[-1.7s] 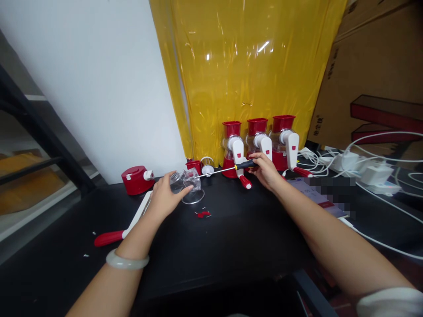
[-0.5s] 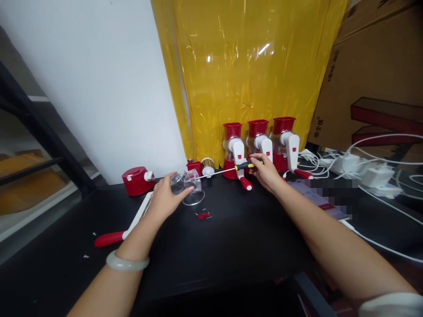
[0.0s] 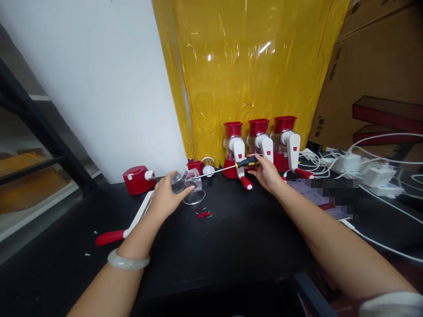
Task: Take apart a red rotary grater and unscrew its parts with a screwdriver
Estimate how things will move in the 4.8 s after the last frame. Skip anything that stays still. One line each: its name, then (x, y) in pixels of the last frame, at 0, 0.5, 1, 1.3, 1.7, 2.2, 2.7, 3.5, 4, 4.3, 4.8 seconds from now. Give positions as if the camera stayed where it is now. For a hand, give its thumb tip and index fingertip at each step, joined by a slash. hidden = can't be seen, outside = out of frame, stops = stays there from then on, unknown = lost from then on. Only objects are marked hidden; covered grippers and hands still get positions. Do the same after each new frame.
right hand: (255, 152)/(251, 156) (256, 157)/(252, 156) (254, 157)/(253, 155) (256, 161)/(253, 155) (256, 163)/(252, 154) (252, 162)/(252, 153) (256, 156)/(252, 155) (256, 167)/(253, 155) (252, 156)/(252, 156) (253, 160)/(254, 156) (258, 151)/(255, 155)

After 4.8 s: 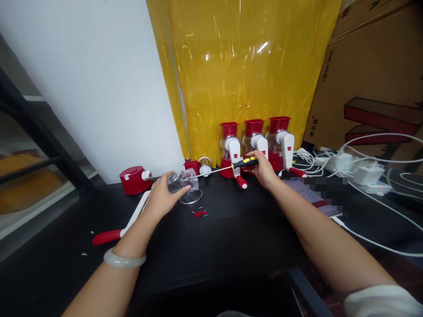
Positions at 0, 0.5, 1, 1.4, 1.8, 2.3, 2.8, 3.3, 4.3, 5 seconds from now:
right hand: (252, 151)/(250, 155) (248, 160)/(249, 154) (249, 156)/(249, 154) (247, 158)/(248, 155) (248, 163)/(247, 151) (247, 157)/(249, 153) (251, 154)/(249, 153) (251, 160)/(248, 154) (249, 159)/(250, 155) (252, 165)/(250, 155)

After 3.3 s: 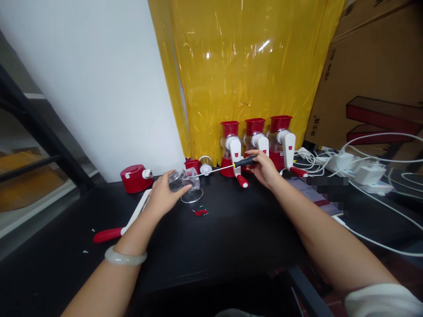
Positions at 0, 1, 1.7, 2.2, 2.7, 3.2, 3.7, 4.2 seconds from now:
right hand: (252, 158)/(249, 153) (250, 158)/(251, 154) (253, 163)/(251, 154) (249, 151)/(250, 161) (254, 163)/(252, 155) (248, 152)/(250, 159) (254, 165)/(253, 156) (251, 149)/(251, 161)

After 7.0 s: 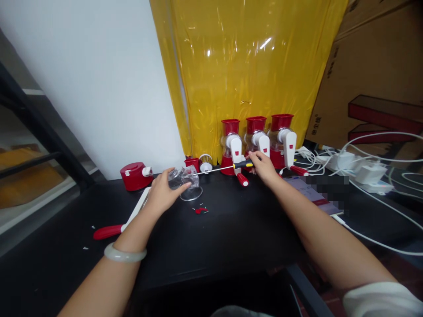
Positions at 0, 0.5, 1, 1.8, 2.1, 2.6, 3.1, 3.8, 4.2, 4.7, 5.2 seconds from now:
right hand: (246, 152)/(248, 159) (247, 157)/(249, 152) (254, 147)/(249, 157) (252, 160)/(252, 154) (253, 163)/(252, 154) (251, 155)/(252, 154) (249, 157)/(251, 153) (252, 161)/(252, 152) (251, 160)/(252, 152) (252, 165)/(252, 153) (248, 156)/(252, 153)

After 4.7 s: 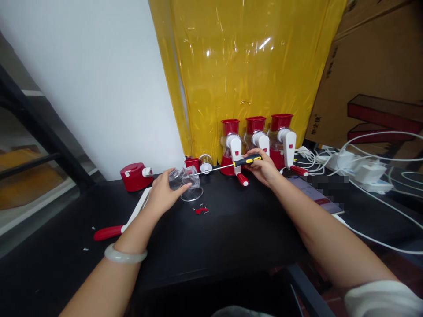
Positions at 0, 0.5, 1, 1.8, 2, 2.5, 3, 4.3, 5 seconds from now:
left hand: (189, 184)/(174, 170) (189, 184)/(174, 170) (189, 184)/(174, 170) (189, 184)/(175, 170) (189, 184)/(175, 170) (189, 184)/(174, 170) (190, 184)/(175, 170) (191, 180)/(183, 163) (192, 181)/(186, 164)
right hand: (252, 165)/(252, 153) (248, 156)/(252, 153) (249, 159)/(251, 151) (251, 158)/(247, 153) (253, 160)/(249, 152) (254, 148)/(251, 155) (251, 159)/(252, 152) (249, 146)/(252, 153) (254, 147)/(255, 156)

